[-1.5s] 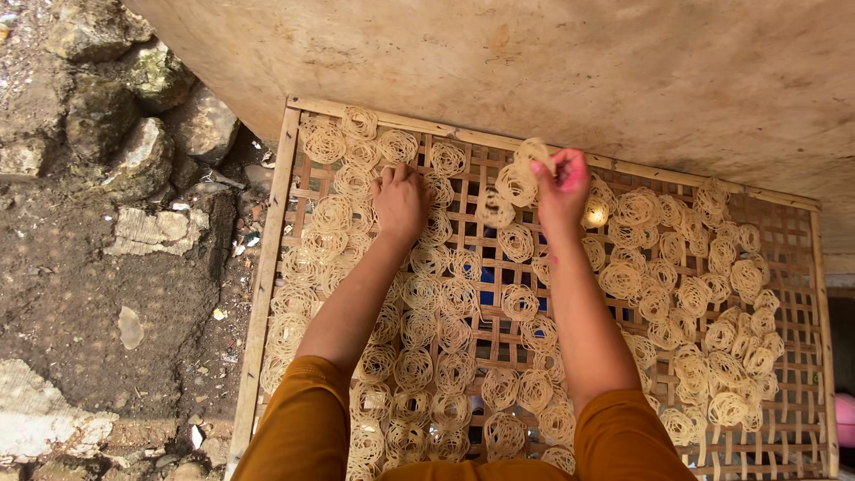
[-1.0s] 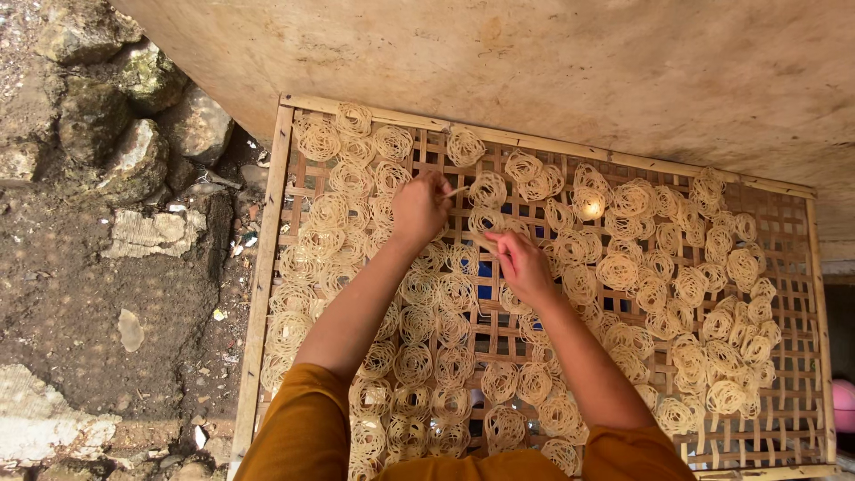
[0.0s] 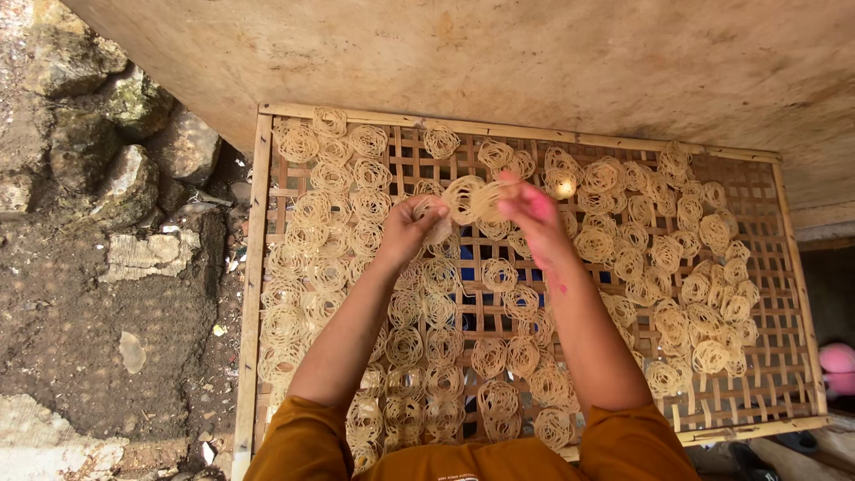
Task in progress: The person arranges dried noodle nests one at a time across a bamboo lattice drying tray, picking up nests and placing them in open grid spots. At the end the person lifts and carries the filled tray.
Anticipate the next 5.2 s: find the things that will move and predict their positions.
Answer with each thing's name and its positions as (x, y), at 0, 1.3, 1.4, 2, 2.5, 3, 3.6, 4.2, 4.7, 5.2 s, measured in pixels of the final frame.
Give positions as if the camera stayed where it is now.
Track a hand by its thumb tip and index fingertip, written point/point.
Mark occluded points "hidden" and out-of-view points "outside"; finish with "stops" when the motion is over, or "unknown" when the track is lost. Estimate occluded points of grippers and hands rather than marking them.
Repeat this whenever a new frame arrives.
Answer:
joined pair of dried noodle nests: (477, 200) (488, 184) stops
round dried noodle nest: hidden (434, 195) (434, 195) (407, 165) stops
left hand: (442, 211)/(445, 210) (416, 232)/(403, 208) (415, 231)/(410, 209) (403, 169)/(391, 173) (389, 184)/(396, 171) (397, 226)/(396, 212) (411, 224)/(402, 224) (422, 215)/(420, 225) (416, 260)/(409, 251) (415, 249)/(410, 235)
right hand: (509, 197)/(507, 192) (431, 261)/(452, 237) (433, 255)/(448, 237) (448, 244)/(449, 225) (421, 232)/(428, 223) (427, 230)/(432, 222) (405, 257)/(421, 239) (429, 246)/(433, 236) (465, 221)/(487, 198) (441, 269)/(443, 267)

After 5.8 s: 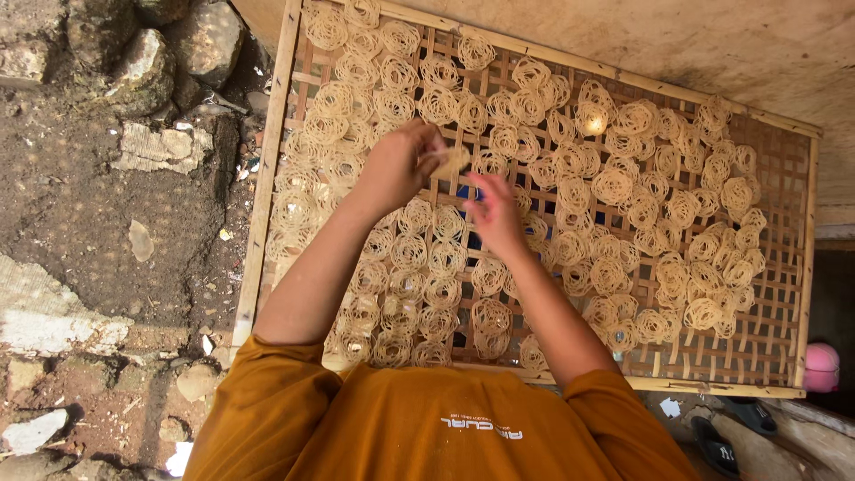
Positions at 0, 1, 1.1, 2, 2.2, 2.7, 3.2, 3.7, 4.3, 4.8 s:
round dried noodle nest: (450, 163) (428, 189) stops
clump of dried noodle nests: (446, 257) (472, 214) (504, 194) (496, 230) (601, 237) hidden hidden hidden hidden hidden
round dried noodle nest: hidden hidden hidden (458, 265) (435, 254) (453, 266) (453, 266) (453, 266) (453, 266) hidden
round dried noodle nest: hidden hidden hidden hidden hidden (405, 225) (406, 233) (404, 245) (429, 222) (429, 222)
round dried noodle nest: hidden hidden hidden hidden hidden hidden hidden hidden (404, 296) (482, 271)
left hand: (437, 165)/(434, 157) (400, 179)/(396, 182) (401, 152)/(397, 150) (458, 249)/(466, 237) (434, 247)/(442, 242) (412, 239)/(405, 197) (402, 231)/(398, 220) (385, 258)/(380, 261) (396, 287)/(396, 267) (410, 306)/(407, 298)
right hand: (469, 209)/(471, 181) (498, 199)/(506, 201) (519, 183)/(533, 186) (509, 225)/(519, 214) (601, 241)/(616, 245) (436, 307)/(437, 272) (412, 311)/(423, 279) (411, 312)/(406, 290) (419, 310)/(423, 299) (496, 276)/(503, 264)

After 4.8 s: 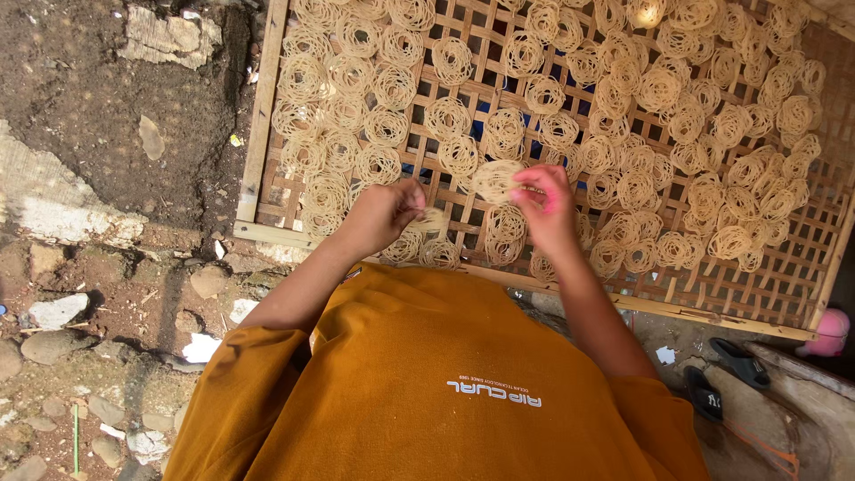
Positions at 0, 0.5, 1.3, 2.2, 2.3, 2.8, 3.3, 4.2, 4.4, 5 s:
round dried noodle nest: (425, 219) (429, 193) (429, 193) (429, 193) (429, 193) (429, 193) (429, 193) hidden hidden hidden
round dried noodle nest: (440, 254) (439, 250) (438, 245) (485, 200) (491, 195) (462, 158) (487, 173) hidden hidden hidden
round dried noodle nest: (402, 246) (402, 246) (405, 234) (426, 219) (413, 234) (412, 243) (412, 243) hidden hidden hidden
left hand: (421, 216)/(418, 206) (404, 276)/(411, 238) (400, 256)/(405, 238) (430, 217)/(430, 204) (421, 234)/(422, 223) (445, 140)/(419, 91) (451, 133)/(451, 117) (354, 2)/outside outside outside
right hand: (513, 194)/(522, 182) (434, 270)/(436, 260) (437, 266)/(438, 257) (495, 188)/(489, 186) (493, 186)/(486, 188) (460, 161)/(462, 143) (514, 136)/(505, 124) (410, 7)/outside (432, 27)/(415, 28) outside

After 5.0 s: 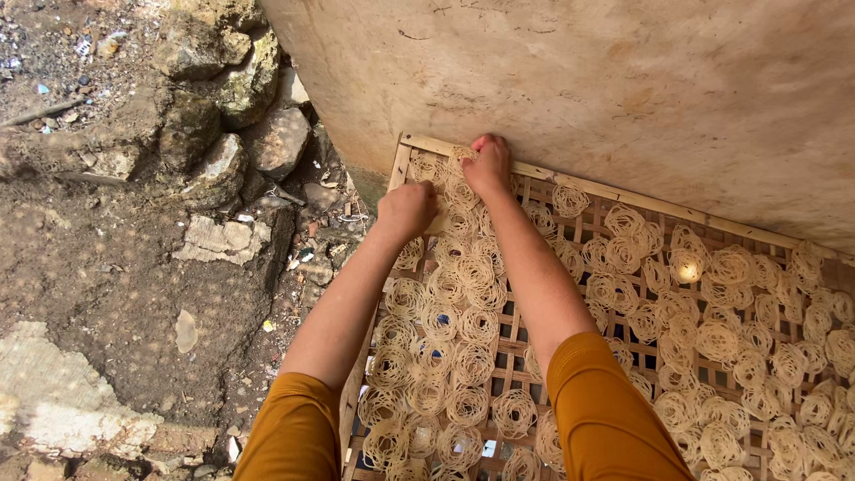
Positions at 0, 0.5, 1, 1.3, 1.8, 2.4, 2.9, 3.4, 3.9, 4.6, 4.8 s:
round dried noodle nest: (497, 184) (497, 184) (488, 183) (487, 184) (531, 182) (569, 195) stops
round dried noodle nest: hidden hidden hidden (443, 168) (447, 170) (415, 130) (462, 179) stops
large clump of dried noodle nests: (461, 210) (461, 210) (461, 210) (461, 210) (461, 210) (479, 241) (601, 241) (511, 367) (492, 378) (548, 405) (535, 413)
left hand: (436, 205)/(427, 199) (419, 169)/(409, 146) (439, 166)/(429, 160) (441, 162)/(429, 159) (456, 168)/(444, 162) (403, 111)/(396, 113) (445, 177)/(444, 167) (506, 349)/(510, 308) (486, 362)/(483, 325) (533, 404)/(538, 352) (539, 394)/(548, 357)
right hand: (464, 160)/(474, 149) (562, 179)/(567, 176) (490, 184)/(488, 186) (477, 197)/(490, 179) (546, 176)/(552, 173) (496, 217)/(497, 218) (638, 216)/(638, 215) (589, 360)/(611, 328) (660, 339)/(656, 328) (585, 368)/(570, 346) (637, 332)/(637, 320)

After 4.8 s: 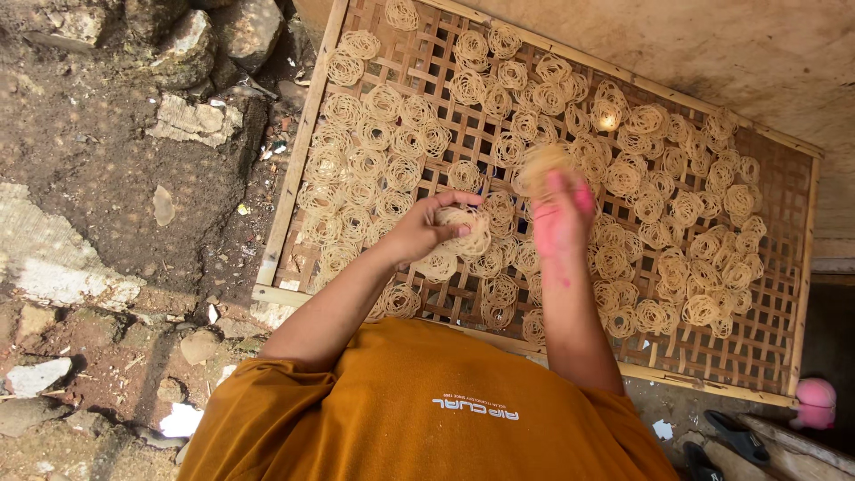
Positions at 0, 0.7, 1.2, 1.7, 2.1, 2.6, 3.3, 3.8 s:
large clump of dried noodle nests: (458, 234) (437, 211) (463, 174) (474, 201) (538, 165) (522, 169) hidden hidden
round dried noodle nest: hidden hidden hidden (432, 185) (362, 123) (412, 64) stops
joined pair of dried noodle nests: hidden hidden hidden hidden hidden hidden (407, 127) (419, 94)
left hand: (469, 232)/(481, 203) (411, 178)/(417, 164) (421, 147)/(428, 115) (425, 186)/(428, 180) (354, 115)/(353, 93) (393, 123)/(380, 98) (403, 125)/(392, 117) (411, 74)/(410, 56)
right hand: (556, 175)/(558, 166) (452, 233)/(449, 225) (495, 188)/(483, 177) (495, 187)/(481, 174) (551, 155)/(537, 149) (507, 172)/(527, 136) (427, 136)/(434, 133) (460, 115)/(448, 102)

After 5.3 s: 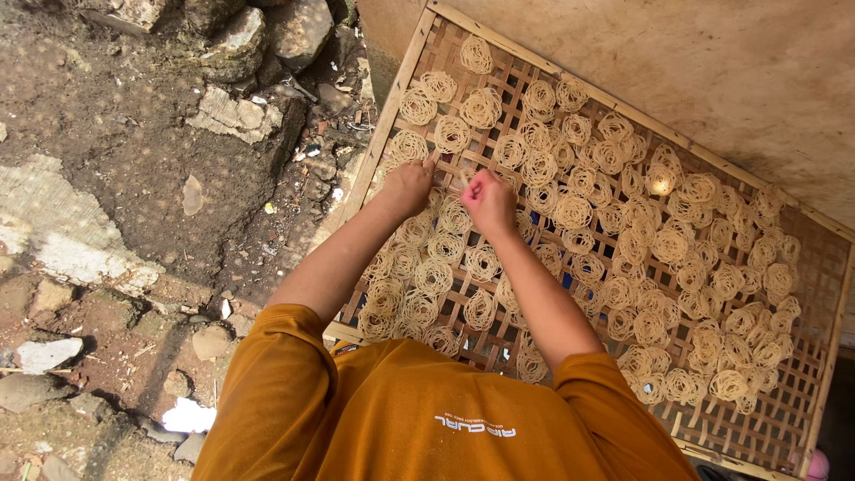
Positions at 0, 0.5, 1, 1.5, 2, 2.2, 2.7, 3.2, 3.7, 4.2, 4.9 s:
round dried noodle nest: hidden hidden (454, 217) (534, 163) hidden hidden hidden hidden hidden hidden hidden
small clump of dried noodle nests: hidden hidden (434, 211) (448, 202) (454, 216) (419, 192) (411, 182) hidden hidden hidden hidden
joined pair of dried noodle nests: hidden hidden hidden hidden (500, 235) (541, 264) (498, 218) (452, 240) stops
left hand: (424, 195)/(424, 170) (427, 200)/(425, 196) (432, 215)/(429, 202) (444, 182)/(438, 169) (417, 174)/(429, 174) (403, 168)/(416, 172) (413, 175)/(414, 175) (391, 247)/(386, 217) (397, 215)/(394, 207) (396, 203)/(391, 201) (381, 297)/(404, 284)
right hand: (472, 190)/(472, 191) (506, 175)/(514, 162) (444, 229)/(459, 217) (542, 178)/(549, 180) (496, 224)/(499, 224) (537, 245)/(533, 239) (515, 206)/(511, 198) (421, 283)/(429, 251) (442, 234)/(445, 237) (453, 270)/(450, 279) (439, 303)/(455, 285)

